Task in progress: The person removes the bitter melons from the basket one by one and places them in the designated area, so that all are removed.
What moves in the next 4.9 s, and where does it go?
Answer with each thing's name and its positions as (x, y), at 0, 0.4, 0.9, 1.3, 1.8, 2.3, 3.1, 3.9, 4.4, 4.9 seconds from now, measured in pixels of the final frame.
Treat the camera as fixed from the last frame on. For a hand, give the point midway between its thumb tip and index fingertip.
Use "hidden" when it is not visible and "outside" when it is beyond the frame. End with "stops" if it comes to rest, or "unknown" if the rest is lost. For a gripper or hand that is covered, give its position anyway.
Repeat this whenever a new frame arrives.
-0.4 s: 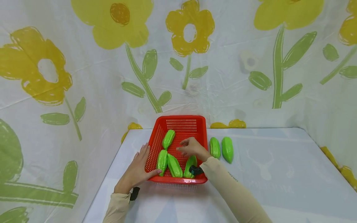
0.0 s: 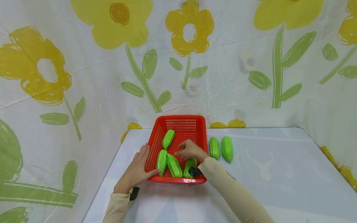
green bitter melon: (175, 167) (175, 167) (175, 167) (174, 167) (174, 165) (173, 161) (174, 157) (177, 151) (180, 148) (186, 145)
right hand: (175, 153) (174, 157) (173, 159) (171, 160) (171, 159) (171, 156) (172, 151) (177, 145) (181, 142) (186, 139)

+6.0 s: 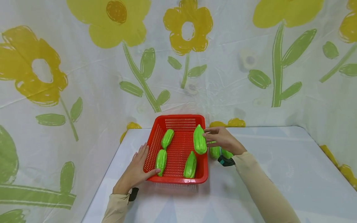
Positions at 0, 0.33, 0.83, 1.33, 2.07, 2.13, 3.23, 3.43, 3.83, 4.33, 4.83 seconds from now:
green bitter melon: (200, 140) (205, 139) (213, 137) (222, 136) (233, 136) (234, 136) (241, 143) (241, 144) (241, 147) stops
right hand: (202, 134) (208, 133) (216, 131) (226, 129) (237, 131) (238, 131) (245, 138) (246, 140) (246, 142) stops

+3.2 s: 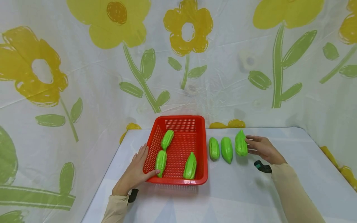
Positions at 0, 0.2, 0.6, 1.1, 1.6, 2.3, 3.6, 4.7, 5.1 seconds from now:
green bitter melon: (241, 144) (241, 145) (241, 148) (241, 149) (241, 150) (240, 150) stops
right hand: (245, 139) (246, 141) (246, 142) (245, 143) (244, 144) (244, 145) (243, 135) (218, 122) (212, 122)

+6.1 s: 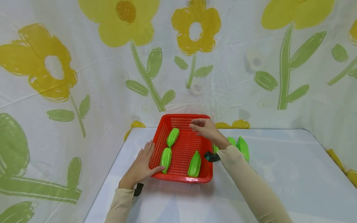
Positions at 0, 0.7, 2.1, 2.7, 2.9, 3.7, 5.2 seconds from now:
green bitter melon: (166, 159) (166, 159) (166, 159) (166, 159) (166, 160) (166, 159) (169, 152)
right hand: (189, 125) (178, 135) (169, 152) (166, 159) (166, 159) (166, 158) (171, 147)

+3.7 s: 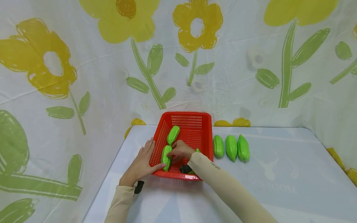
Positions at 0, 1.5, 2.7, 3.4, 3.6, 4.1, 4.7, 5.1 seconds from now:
green bitter melon: (167, 157) (170, 150) (180, 143) (189, 139) (193, 138) (205, 136) (218, 134) (226, 132)
right hand: (166, 156) (171, 145) (183, 137) (193, 133) (197, 132) (209, 130) (222, 129) (231, 127)

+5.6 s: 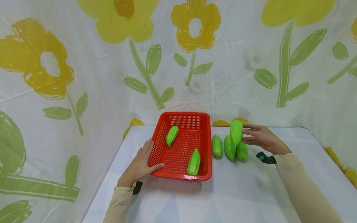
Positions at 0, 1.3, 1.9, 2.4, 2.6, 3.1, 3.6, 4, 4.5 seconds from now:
green bitter melon: (236, 133) (254, 136) (256, 142) (255, 146) (254, 147) stops
right hand: (242, 128) (261, 134) (261, 140) (260, 143) (260, 143) (260, 145) (259, 145) (261, 145) (263, 143)

